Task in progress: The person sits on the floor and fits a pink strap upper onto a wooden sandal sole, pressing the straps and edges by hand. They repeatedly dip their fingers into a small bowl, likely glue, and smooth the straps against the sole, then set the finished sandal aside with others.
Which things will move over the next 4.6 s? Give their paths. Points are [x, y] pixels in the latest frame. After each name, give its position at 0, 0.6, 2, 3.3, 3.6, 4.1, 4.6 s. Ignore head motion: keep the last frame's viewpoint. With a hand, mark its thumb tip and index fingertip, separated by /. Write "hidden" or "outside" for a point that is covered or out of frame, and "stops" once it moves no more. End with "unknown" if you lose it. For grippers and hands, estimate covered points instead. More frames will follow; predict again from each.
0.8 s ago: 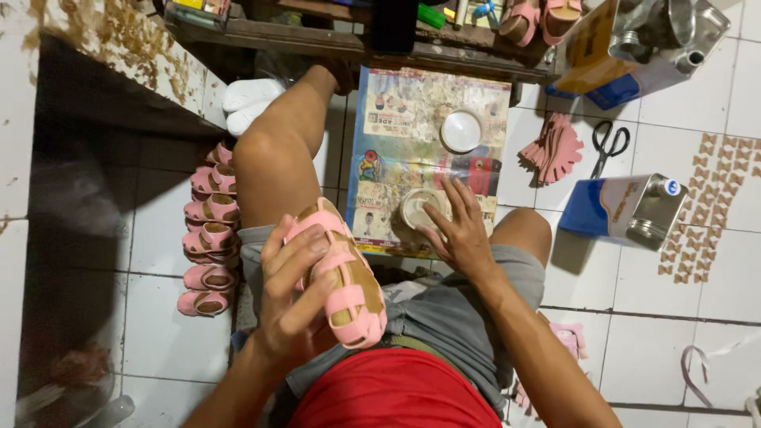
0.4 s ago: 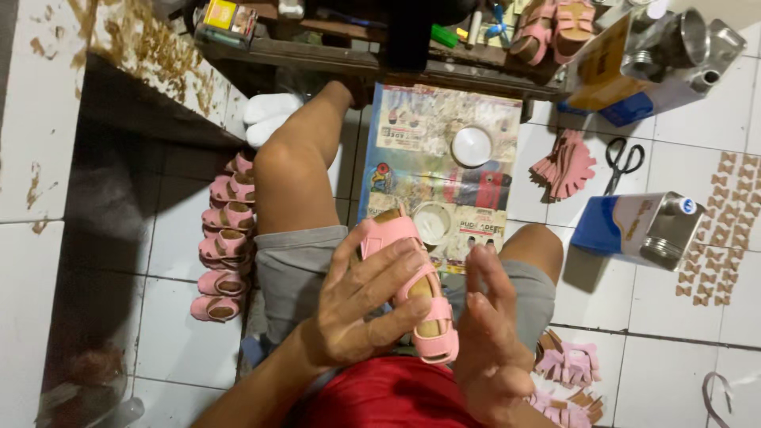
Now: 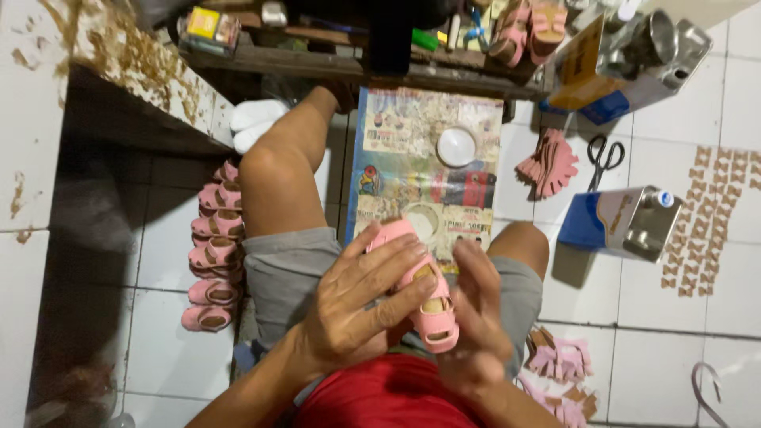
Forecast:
pink strap sandal with brown sole: [416, 285] [433, 301] [426, 331] [417, 289] [417, 293] [418, 295] [423, 308]
left hand: [418, 300]/[430, 278] [420, 332]/[434, 260] [444, 334]/[456, 288] [412, 247]/[433, 268] [413, 248]/[437, 270] [413, 245]/[443, 265] [416, 261]/[446, 281]
right hand: [485, 344]/[448, 280] [487, 327]/[462, 279] [529, 388]/[493, 313] [484, 383]/[445, 307] [483, 381]/[431, 310] [474, 397]/[439, 314] outside/[447, 351]

